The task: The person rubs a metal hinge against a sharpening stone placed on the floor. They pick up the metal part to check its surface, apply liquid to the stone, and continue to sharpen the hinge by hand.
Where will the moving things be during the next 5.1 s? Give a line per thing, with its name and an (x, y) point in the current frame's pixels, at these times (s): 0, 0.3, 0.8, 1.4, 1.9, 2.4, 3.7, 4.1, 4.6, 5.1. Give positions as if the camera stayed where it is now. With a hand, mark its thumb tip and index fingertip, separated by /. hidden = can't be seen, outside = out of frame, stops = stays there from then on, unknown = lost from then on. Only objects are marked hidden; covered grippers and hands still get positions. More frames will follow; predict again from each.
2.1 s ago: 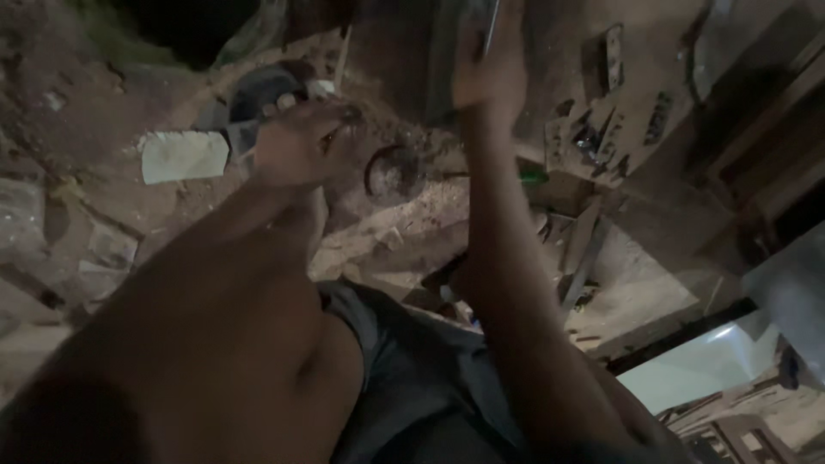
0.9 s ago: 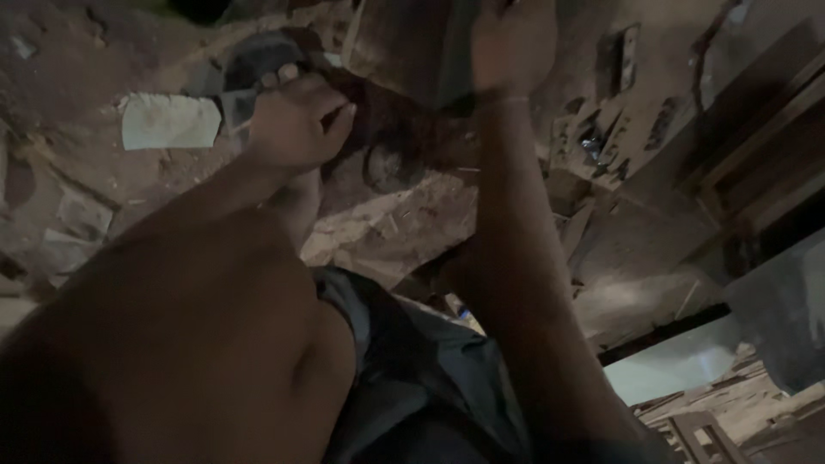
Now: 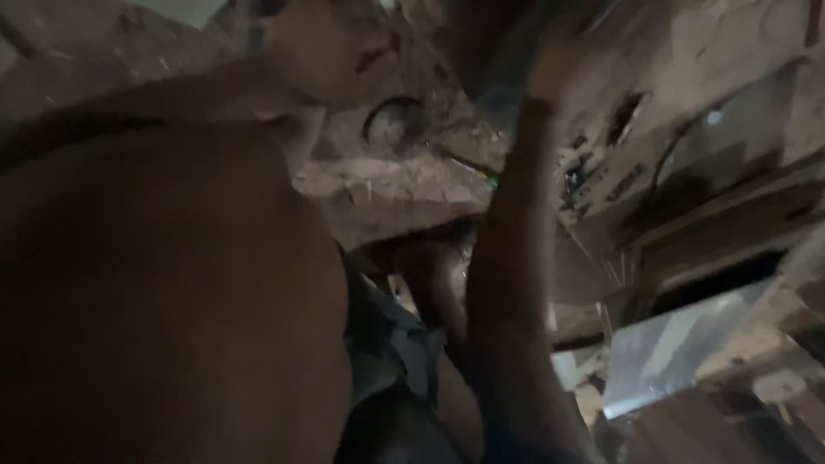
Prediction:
flat metal hinge piece: (593, 23) outside (599, 15) (514, 105) (503, 115) (511, 108) (503, 112) (510, 106) (532, 66) (574, 6)
right hand: (571, 26)/(611, 13) (582, 1)/outside (556, 45)/(604, 36) (514, 92)/(563, 76) (510, 112)/(556, 95) (527, 93)/(579, 67) (527, 73)/(538, 74) (528, 71)/(552, 61) (523, 41)/(570, 29) (555, 4)/outside

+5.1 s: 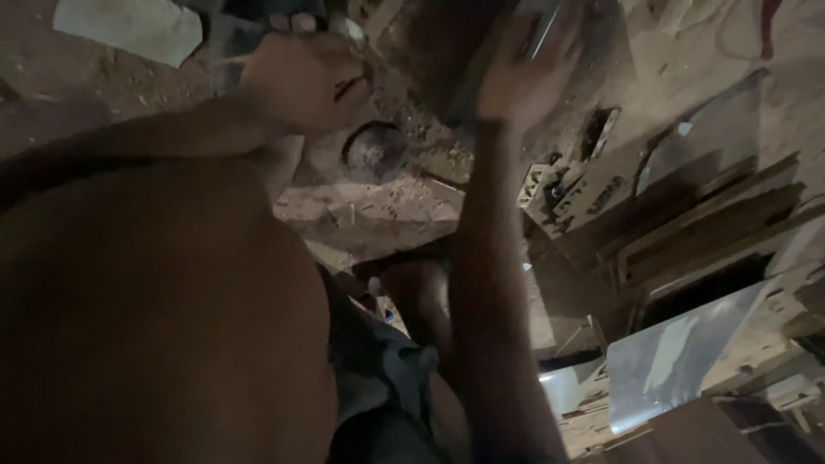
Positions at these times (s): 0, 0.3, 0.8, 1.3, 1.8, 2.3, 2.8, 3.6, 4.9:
flat metal hinge piece: (539, 31) (492, 112) (528, 31) (538, 24) (490, 112) (481, 131) (522, 51) (516, 67) (542, 15)
right hand: (520, 30)/(576, 20) (491, 76)/(527, 65) (506, 34)/(566, 32) (503, 50)/(546, 31) (486, 86)/(523, 65) (483, 100)/(505, 93) (512, 43)/(565, 29) (506, 63)/(548, 54) (513, 30)/(562, 13)

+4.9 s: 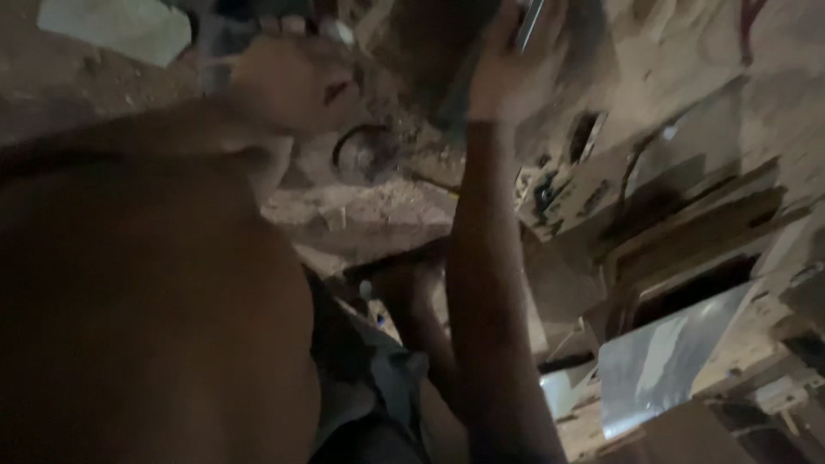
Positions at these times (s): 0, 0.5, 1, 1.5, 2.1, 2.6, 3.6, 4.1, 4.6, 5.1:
flat metal hinge piece: (528, 22) (527, 43) (475, 121) (485, 122) (513, 152) (553, 194) (503, 169) (459, 124) (458, 134) (520, 75)
left hand: (350, 92)/(344, 77) (348, 98)/(338, 78) (349, 95)/(335, 88) (350, 91)/(350, 79) (332, 98)/(335, 70) (346, 76)/(339, 70) (347, 70)/(334, 66) (345, 84)/(334, 77) (342, 96)/(333, 85) (346, 94)/(337, 84)
right hand: (501, 36)/(548, 20) (501, 58)/(539, 43) (472, 98)/(499, 89) (479, 88)/(500, 82) unknown

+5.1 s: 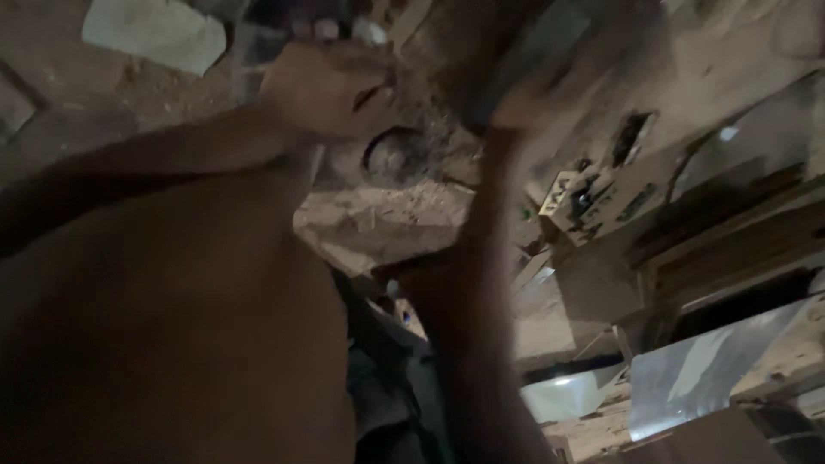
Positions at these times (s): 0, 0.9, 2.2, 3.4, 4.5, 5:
flat metal hinge piece: (562, 71) (603, 27) (593, 42) (608, 24) (573, 62) (618, 18)
right hand: (545, 81)/(550, 73) (571, 46)/(601, 37) (564, 60)/(592, 38) (575, 42)/(603, 36) (573, 57)/(609, 46) (578, 43)/(624, 33)

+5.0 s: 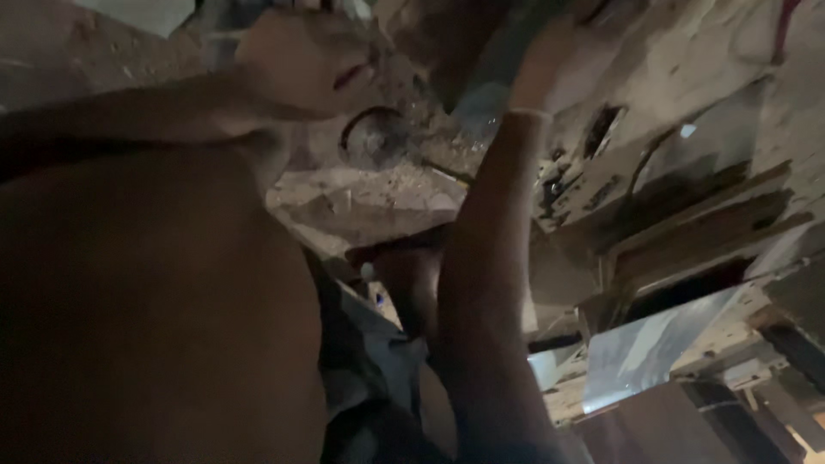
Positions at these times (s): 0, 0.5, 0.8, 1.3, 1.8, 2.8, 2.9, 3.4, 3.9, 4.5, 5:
flat metal hinge piece: (594, 12) (503, 101) (587, 14) (518, 79) (493, 112) outside (524, 87) (483, 120) (525, 75) outside (606, 167)
right hand: (556, 33)/(599, 27) (508, 92)/(515, 92) (555, 29)/(594, 18) (528, 56)/(555, 62) (518, 74)/(534, 74) (562, 31)/(580, 28) (534, 60)/(550, 60) (519, 73)/(528, 65) (528, 55)/(544, 50) outside (662, 139)/(650, 106)

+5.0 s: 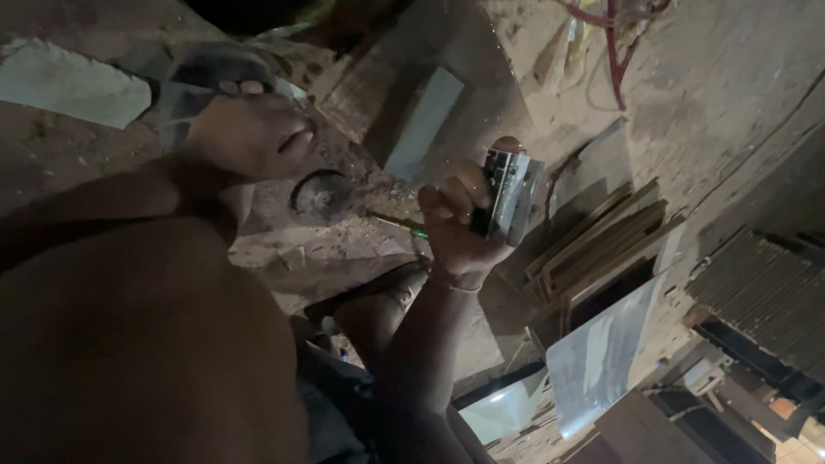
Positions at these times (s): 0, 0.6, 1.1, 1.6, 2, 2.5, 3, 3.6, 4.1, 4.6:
flat metal hinge piece: (507, 197) (432, 173) (472, 90) (457, 111) (467, 97) (437, 151) (410, 188) (467, 100) (465, 105) (444, 141)
right hand: (541, 172)/(526, 150) (432, 160)/(441, 159) (451, 100)/(472, 100) (440, 112)/(458, 111) (445, 106)/(467, 99) (434, 132)/(447, 121) (418, 155)/(420, 165) (444, 105)/(468, 93) (449, 106)/(472, 95) (439, 118)/(462, 106)

